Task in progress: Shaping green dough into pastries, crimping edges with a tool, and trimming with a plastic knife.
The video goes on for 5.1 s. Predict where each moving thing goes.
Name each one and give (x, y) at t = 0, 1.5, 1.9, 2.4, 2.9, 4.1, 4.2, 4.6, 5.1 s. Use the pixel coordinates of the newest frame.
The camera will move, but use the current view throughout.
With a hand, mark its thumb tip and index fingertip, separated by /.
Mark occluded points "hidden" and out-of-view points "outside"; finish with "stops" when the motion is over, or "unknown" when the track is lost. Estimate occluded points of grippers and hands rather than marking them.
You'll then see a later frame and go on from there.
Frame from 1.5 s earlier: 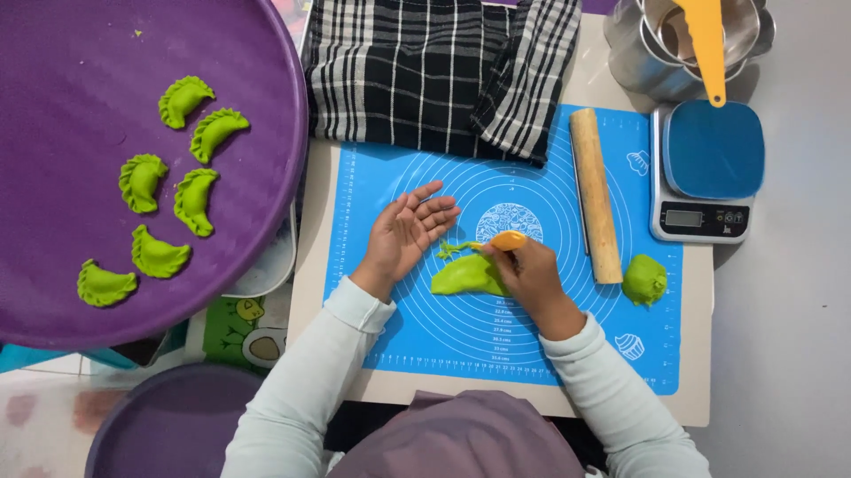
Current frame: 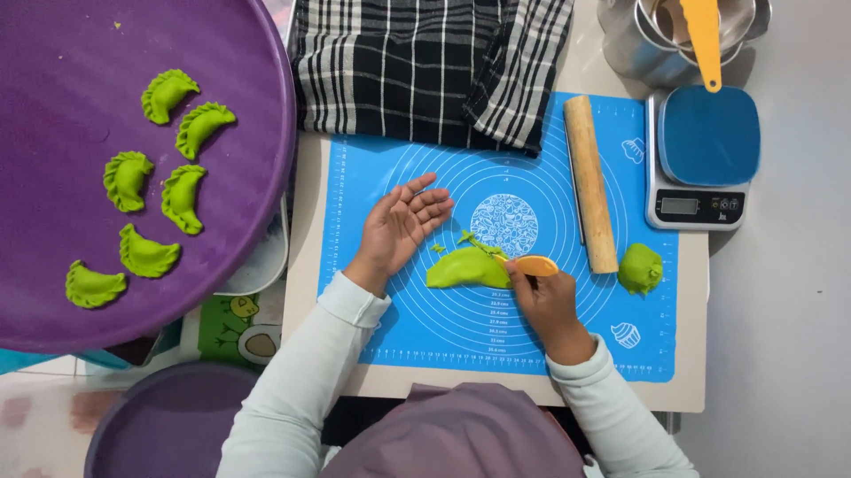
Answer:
small yellow plastic scraper: (531, 267) (549, 270) (563, 270) (594, 245) (553, 234) (556, 246) stops
green half-moon dough pastry: (469, 270) (469, 270) (469, 270) (469, 270) (469, 270) (462, 267) (461, 268) (448, 273) (450, 257)
left hand: (391, 187)/(431, 175) (401, 190)/(435, 177) (403, 191)/(437, 177) (403, 190)/(437, 177) (405, 191)/(438, 177) (405, 188)/(438, 175) (405, 188)/(437, 175) (405, 185)/(432, 172) (392, 200)/(409, 181)
right hand: (507, 266)/(515, 273) (532, 260)/(534, 260) (553, 261)/(541, 259) (566, 252)/(587, 242) (550, 242)/(561, 221) (462, 287)/(459, 265) (460, 286)/(454, 262) (456, 283)/(445, 266) (462, 268)/(449, 251)

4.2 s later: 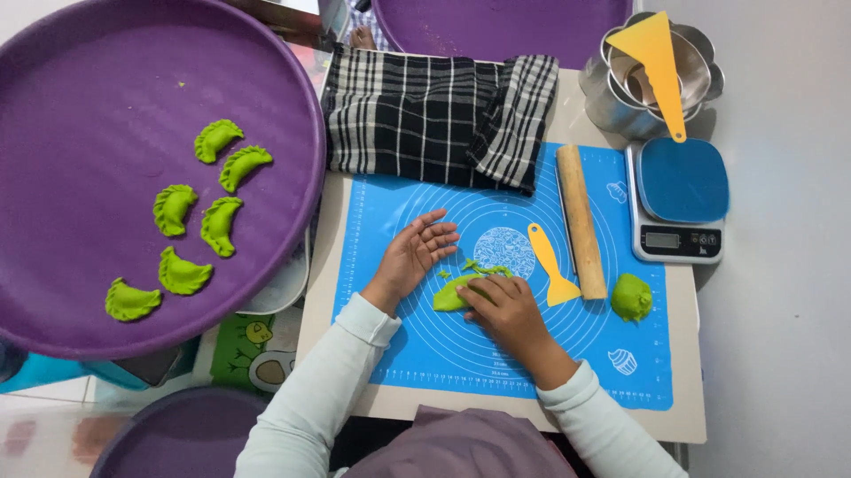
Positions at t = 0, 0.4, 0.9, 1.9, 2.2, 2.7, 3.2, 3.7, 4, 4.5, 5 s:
green half-moon dough pastry: (464, 292) (453, 297) (454, 284) (487, 275) (525, 247) (466, 271) (476, 264) (475, 267) (475, 263) (472, 261) (474, 268)
left hand: (415, 221)/(443, 211) (415, 218)/(438, 208) (404, 229)/(419, 214) (410, 230)/(427, 216) (422, 235)/(435, 221) (443, 237)/(488, 243) (447, 243)/(486, 239) (447, 248)/(488, 240) (435, 243)/(481, 234) (429, 242)/(478, 232) (443, 246)/(482, 238)
right hand: (463, 311)/(457, 288) (459, 308)/(450, 292) (465, 296)/(453, 280) (491, 260)/(485, 247) (538, 235)/(536, 223) (481, 282)/(478, 261) (515, 248)/(511, 252) (513, 250)/(508, 256) (517, 242)/(508, 246) (511, 244)/(509, 259) (501, 248)/(501, 251)

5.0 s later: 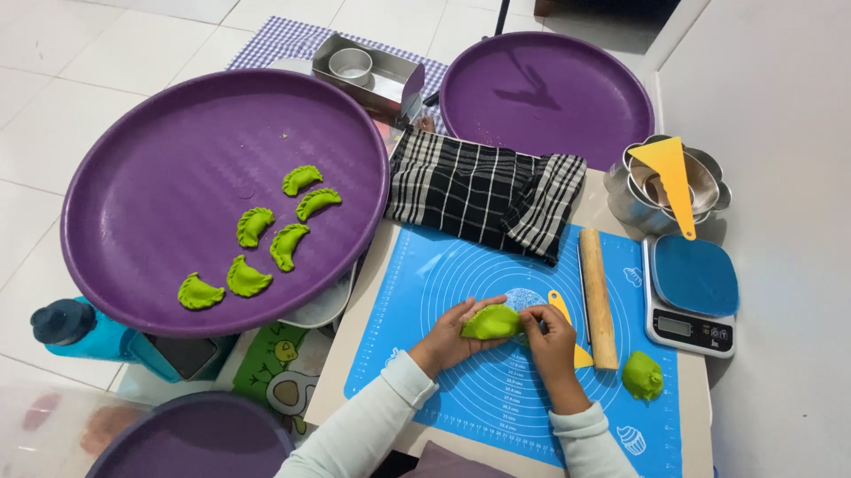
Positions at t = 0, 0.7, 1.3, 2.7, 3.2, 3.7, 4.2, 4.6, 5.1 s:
green half-moon dough pastry: (493, 323) (496, 328) (499, 337) (501, 326) (507, 329) (508, 332) (509, 340) stops
left hand: (469, 298)/(504, 298) (486, 320)/(504, 298) (494, 328)/(506, 297) (515, 340)/(517, 306) (506, 334)/(506, 314) (509, 338)/(508, 312) (516, 350)/(510, 320) (519, 355)/(518, 336) (518, 359)/(515, 343)
right hand: (521, 309)/(520, 313) (515, 314)/(517, 322) (515, 318)/(513, 327) (511, 317)/(512, 308) (527, 316)/(523, 296) (520, 315)/(515, 319) (524, 317)/(520, 325) (516, 328)/(513, 310) (526, 331)/(512, 321)

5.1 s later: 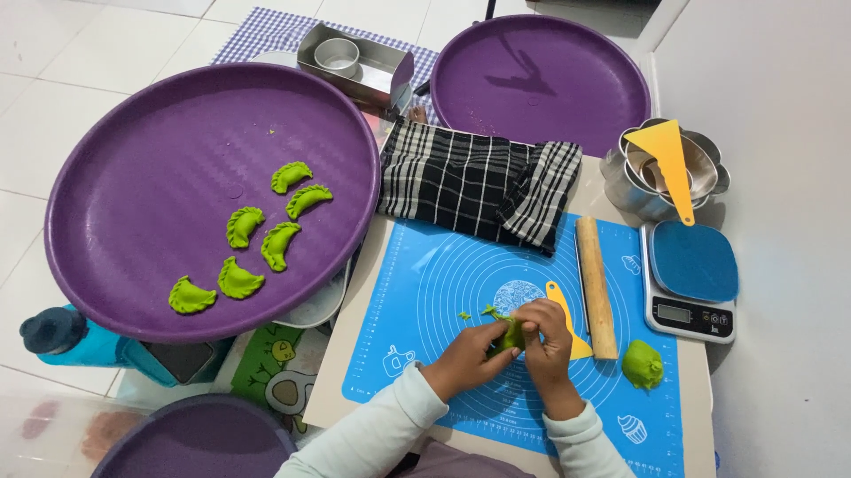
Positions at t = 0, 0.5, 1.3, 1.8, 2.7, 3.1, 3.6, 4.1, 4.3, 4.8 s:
green half-moon dough pastry: (511, 335) (510, 359) (512, 340) (513, 338) (506, 344) (504, 349) (509, 361) (506, 338) (501, 332) (492, 328)
left hand: (517, 352)/(514, 335) (509, 340)/(518, 325) (518, 335)/(528, 317) (490, 303)/(524, 310) (496, 311)/(526, 331) (496, 310)/(525, 331) (498, 319)/(520, 334) (491, 312)/(511, 297) (513, 361)/(511, 297) (499, 330)/(500, 294)
right hand: (525, 323)/(510, 314) (504, 332)/(503, 331) (519, 305)/(516, 296) (526, 316)/(521, 324) (503, 327)/(501, 310) (494, 327)/(497, 329) (485, 341)/(489, 335) (509, 313)/(510, 315) (509, 318)/(513, 321) (511, 315)/(511, 310)

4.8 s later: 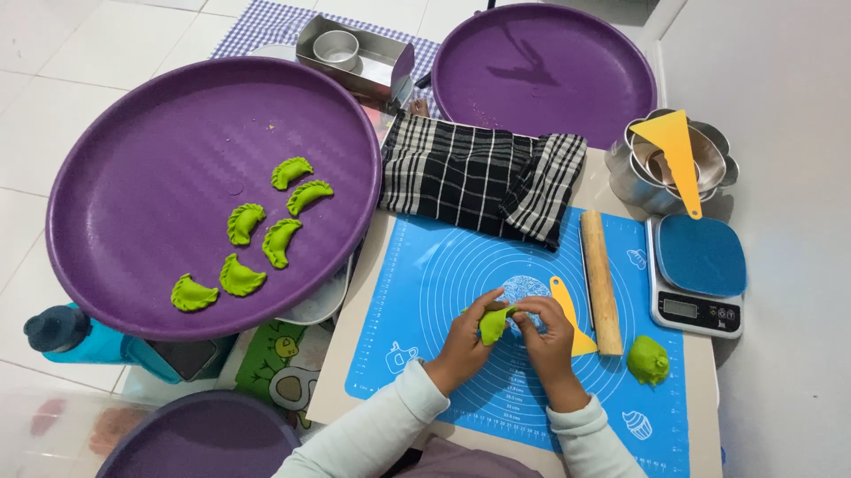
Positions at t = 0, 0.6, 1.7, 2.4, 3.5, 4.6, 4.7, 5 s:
green half-moon dough pastry: (495, 324) (495, 320) (497, 322) (494, 315) (508, 315) (509, 343) (509, 341) (512, 335)
left hand: (502, 326)/(503, 290) (509, 317)/(510, 301) (513, 323)/(512, 304) (505, 318)/(503, 299) (510, 324)/(509, 302) (511, 321)/(517, 326) (513, 327)/(519, 323) (518, 345)/(523, 327)
right hand: (514, 311)/(514, 306) (519, 309)/(518, 297) (523, 306)/(520, 309) (524, 316)/(522, 293) (531, 312)/(533, 294) (514, 312)/(513, 309) (519, 310)/(515, 311) (529, 314)/(517, 292)

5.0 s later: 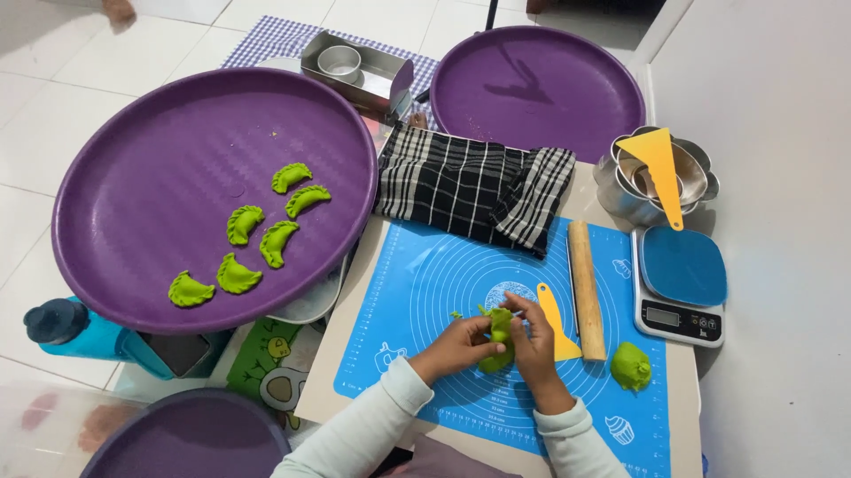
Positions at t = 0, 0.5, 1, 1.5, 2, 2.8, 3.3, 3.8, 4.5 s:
green half-moon dough pastry: (499, 339) (501, 351) (511, 368) (512, 363) (505, 342) (548, 340) (528, 336) (519, 327) (529, 343)
left hand: (504, 349)/(510, 331) (506, 357)/(508, 344) (504, 324)/(526, 350) (503, 325)/(525, 347) (493, 310)/(519, 329) (524, 314)/(560, 327) (556, 345)/(550, 320) (520, 330)/(518, 307) (540, 358)/(531, 315)
right hand: (514, 316)/(504, 296) (492, 324)/(493, 317) (497, 349)/(493, 334) (492, 337)/(498, 333) (517, 320)/(519, 294) (563, 331)/(581, 304) (552, 327)/(548, 324) (541, 329)/(539, 319) (549, 333)/(549, 314)

